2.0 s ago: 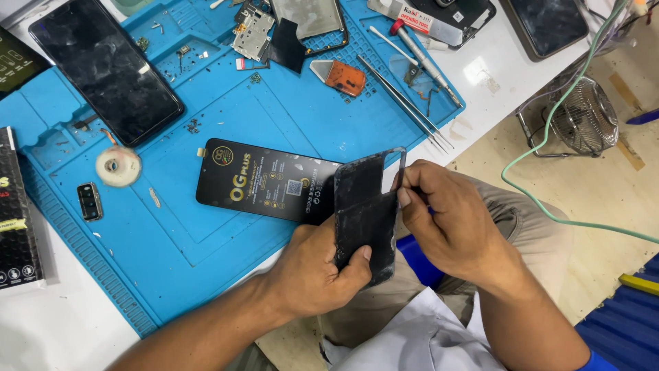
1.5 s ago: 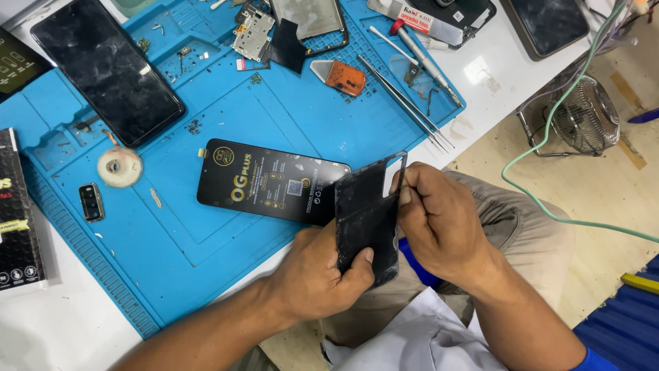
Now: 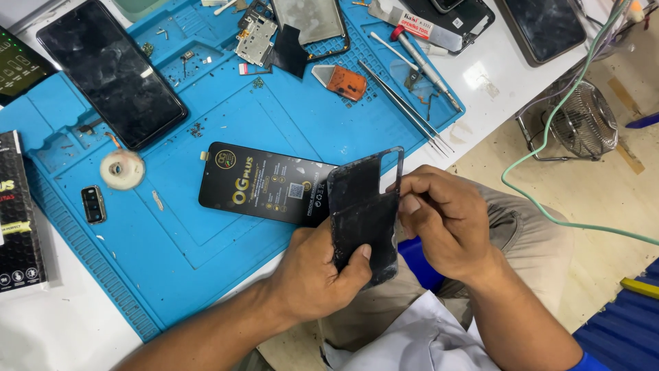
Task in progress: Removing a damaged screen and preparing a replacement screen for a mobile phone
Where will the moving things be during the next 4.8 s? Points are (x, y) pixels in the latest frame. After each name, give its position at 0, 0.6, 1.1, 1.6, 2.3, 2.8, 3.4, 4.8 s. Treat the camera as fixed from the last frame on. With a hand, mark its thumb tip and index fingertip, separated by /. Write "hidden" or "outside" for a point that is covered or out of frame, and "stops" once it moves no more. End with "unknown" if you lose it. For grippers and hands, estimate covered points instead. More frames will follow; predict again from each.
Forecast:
right hand: (409, 193)/(398, 201) (403, 189)/(411, 210) (407, 186)/(398, 188) (425, 190)/(413, 202) (399, 193)/(403, 207) (408, 195)/(408, 208) (404, 193)/(402, 206) (395, 201)/(395, 205)

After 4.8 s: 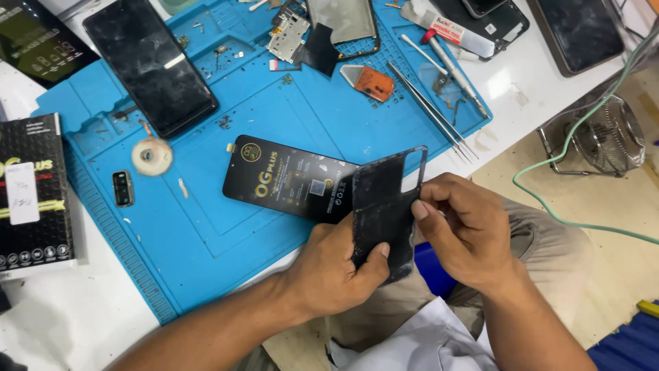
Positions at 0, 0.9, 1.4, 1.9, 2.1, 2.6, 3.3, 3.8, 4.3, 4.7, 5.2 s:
black phone back cover: (385, 216) (386, 219) (385, 219) (387, 221) (385, 221) (353, 230) (403, 277) (358, 188) (328, 228) (311, 241) (320, 238)
left hand: (382, 249)/(384, 221) (382, 251)/(383, 228) (381, 251)/(383, 226) (382, 253)/(383, 230) (383, 253)/(381, 234) (355, 260)/(352, 230) (374, 288)/(376, 270) (370, 263)/(382, 241) (365, 237)/(376, 225) (379, 232)/(387, 236) (375, 233)/(403, 232)
right hand: (419, 203)/(418, 207) (439, 194)/(429, 211) (423, 201)/(421, 207) (434, 202)/(429, 212) (443, 203)/(431, 211) (444, 214)/(464, 214) (481, 236)/(460, 232) (460, 200)/(451, 202) (428, 223)/(419, 235) (417, 220)/(415, 225) (429, 220)/(424, 228)

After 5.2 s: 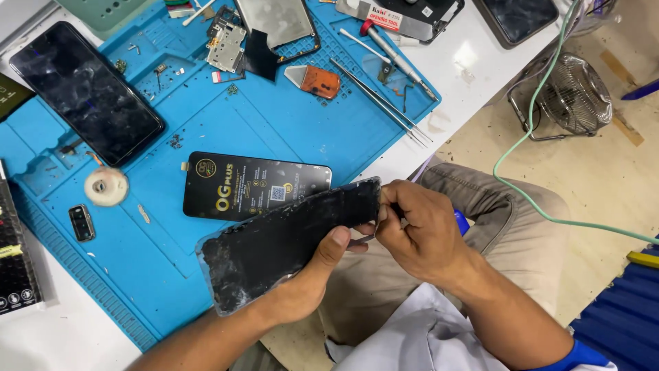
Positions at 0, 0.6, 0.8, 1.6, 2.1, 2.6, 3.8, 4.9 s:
black phone back cover: (288, 244) (279, 231) (279, 233) (285, 244) (280, 235) (290, 239) (298, 240) (298, 263)
left hand: (339, 232)/(373, 225) (333, 222)/(362, 208) (335, 220)/(364, 215) (344, 240)/(355, 236) (326, 235)/(346, 230) (340, 232)/(354, 223) (339, 234)/(353, 224) (350, 235)/(368, 215)
right hand: (393, 210)/(388, 219) (388, 210)/(376, 216) (388, 213)/(377, 216) (386, 230)/(374, 230) (381, 210)/(385, 217) (391, 217)/(392, 223) (388, 213)/(389, 219) (387, 206)/(382, 217)

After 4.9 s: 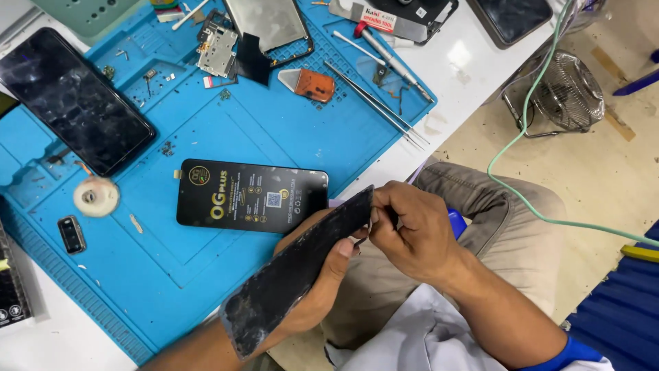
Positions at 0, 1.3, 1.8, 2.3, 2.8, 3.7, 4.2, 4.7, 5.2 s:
black phone back cover: (295, 270) (288, 266) (289, 269) (277, 256) (274, 253) (296, 273) (296, 273) (288, 262) (288, 262)
left hand: (349, 240)/(366, 219) (352, 243)/(366, 221) (351, 247)/(368, 222) (336, 237)/(367, 235) (336, 236)/(366, 240) (354, 251)/(374, 233) (356, 251)/(371, 232) (348, 241)/(374, 242) (349, 240)/(372, 231)

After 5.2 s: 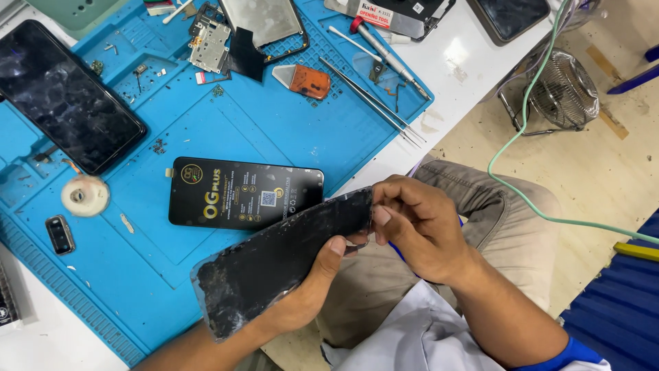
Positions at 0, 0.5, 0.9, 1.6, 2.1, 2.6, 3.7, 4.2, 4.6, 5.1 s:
black phone back cover: (281, 261) (291, 269) (290, 263) (278, 245) (280, 246) (277, 261) (272, 256) stops
left hand: (344, 238)/(367, 229) (349, 244)/(363, 223) (344, 239)/(365, 230) (323, 242)/(345, 242) (327, 241)/(342, 235) (339, 240)/(359, 240) (338, 236)/(360, 229) (334, 236)/(361, 241) (331, 231)/(357, 225) (330, 231)/(358, 228)
right hand: (379, 207)/(371, 212) (385, 199)/(380, 209) (384, 198)/(379, 198) (386, 195)/(379, 192) (392, 189)/(387, 191) (444, 163)/(429, 169) (383, 201)/(379, 206) (390, 208)/(391, 214) (388, 220)/(392, 228) (393, 228)/(395, 232)

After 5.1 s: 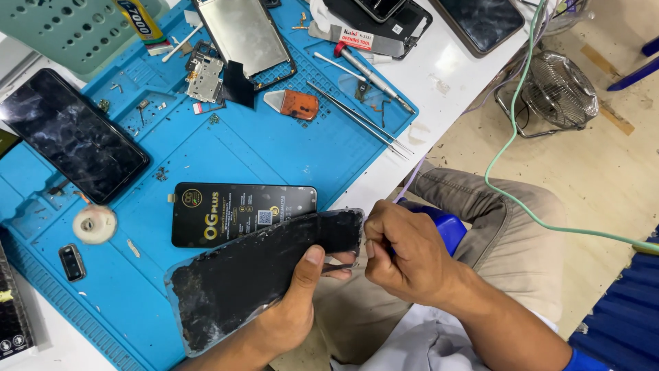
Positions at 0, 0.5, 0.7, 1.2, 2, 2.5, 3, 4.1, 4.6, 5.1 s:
black phone back cover: (263, 277) (262, 279) (250, 276) (250, 269) (258, 281) (273, 293) (269, 292) (278, 295) (281, 300) (284, 299)
left hand: (316, 248)/(346, 243) (315, 248)/(345, 242) (309, 246)/(338, 241) (312, 247)/(340, 244) (321, 256)/(348, 245) (332, 263)/(350, 240) (329, 262)/(353, 254) (337, 267)/(358, 260) (340, 269)/(358, 244) (342, 270)/(361, 242)
right hand: (378, 241)/(379, 245) (374, 248)/(378, 253) (376, 255)/(378, 261) (368, 248)/(369, 250) (376, 228)/(365, 221) (371, 229)/(372, 239) (374, 228)/(373, 238) (375, 222)/(374, 233) (376, 223)/(373, 234) (384, 224)/(376, 234)

